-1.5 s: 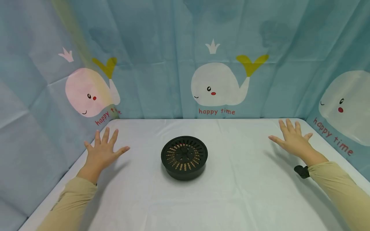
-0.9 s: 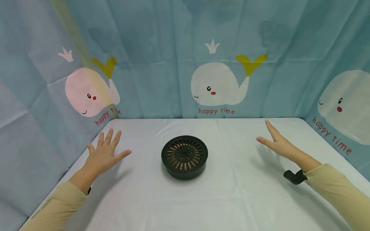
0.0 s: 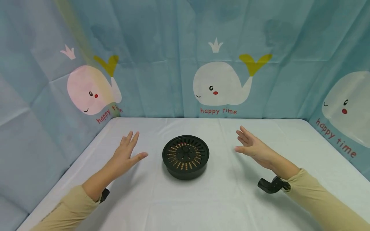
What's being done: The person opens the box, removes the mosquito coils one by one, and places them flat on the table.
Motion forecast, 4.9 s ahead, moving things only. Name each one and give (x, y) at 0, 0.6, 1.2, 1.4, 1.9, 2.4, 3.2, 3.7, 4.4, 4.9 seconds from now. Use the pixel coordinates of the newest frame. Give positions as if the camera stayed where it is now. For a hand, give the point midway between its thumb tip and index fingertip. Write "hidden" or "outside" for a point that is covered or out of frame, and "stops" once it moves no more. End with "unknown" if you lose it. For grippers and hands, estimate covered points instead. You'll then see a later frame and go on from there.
left hand: (138, 144) (151, 144) (168, 146) (174, 146) (182, 145) stops
right hand: (236, 137) (219, 150) (204, 157) (202, 157) stops

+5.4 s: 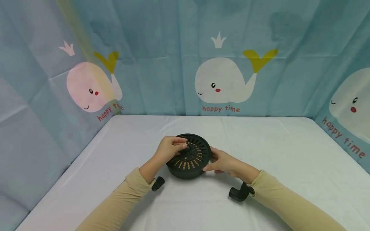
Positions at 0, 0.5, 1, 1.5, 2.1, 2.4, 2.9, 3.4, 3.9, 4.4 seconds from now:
black slotted round lid: (188, 152) (188, 152) (188, 152) (188, 152) (188, 152) (188, 152) (185, 147) (171, 145) (156, 148) (142, 149)
left hand: (183, 144) (183, 144) (183, 144) (184, 144) (184, 144) (183, 144) (178, 136) (162, 134) (147, 137) (133, 139)

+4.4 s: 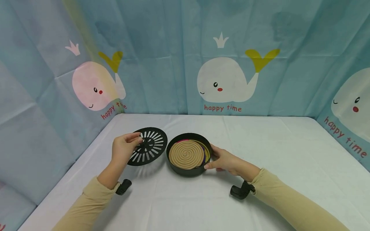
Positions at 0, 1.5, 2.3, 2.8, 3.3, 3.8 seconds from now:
black slotted round lid: (145, 146) (145, 156) stops
left hand: (136, 137) (138, 148) (137, 140) (162, 143) (171, 150) unknown
right hand: (202, 155) (202, 155) (204, 152) (205, 140) (199, 142) (198, 142)

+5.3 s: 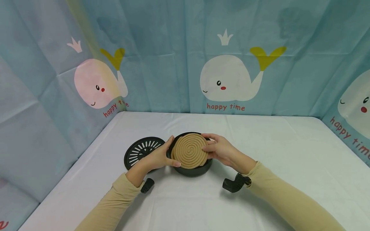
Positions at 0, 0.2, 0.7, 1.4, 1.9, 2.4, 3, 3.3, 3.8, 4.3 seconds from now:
tan mosquito coil: (191, 151) (197, 148) (214, 140) (231, 136) (233, 138) (233, 141) (231, 142) (231, 144) stops
right hand: (199, 142) (205, 139) (224, 133) (240, 129) (243, 132) (241, 134) (240, 135) (246, 134) (256, 135) (257, 132)

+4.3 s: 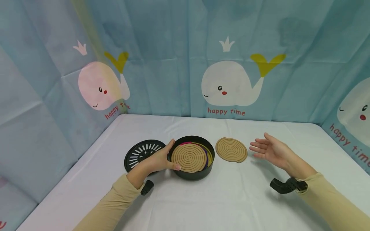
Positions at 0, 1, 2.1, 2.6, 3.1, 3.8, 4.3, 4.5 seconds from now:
right hand: (257, 136) (237, 131) (208, 138) (205, 139) (204, 140) (200, 140) (193, 147) (193, 149)

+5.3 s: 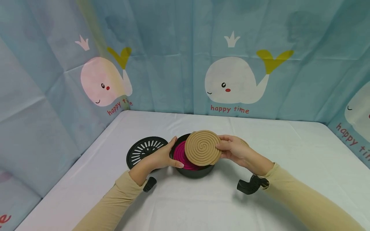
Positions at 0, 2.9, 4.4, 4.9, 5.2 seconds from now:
tan mosquito coil: (204, 148) (277, 144) hidden (273, 152) (273, 152)
right hand: (212, 142) (290, 142) unknown

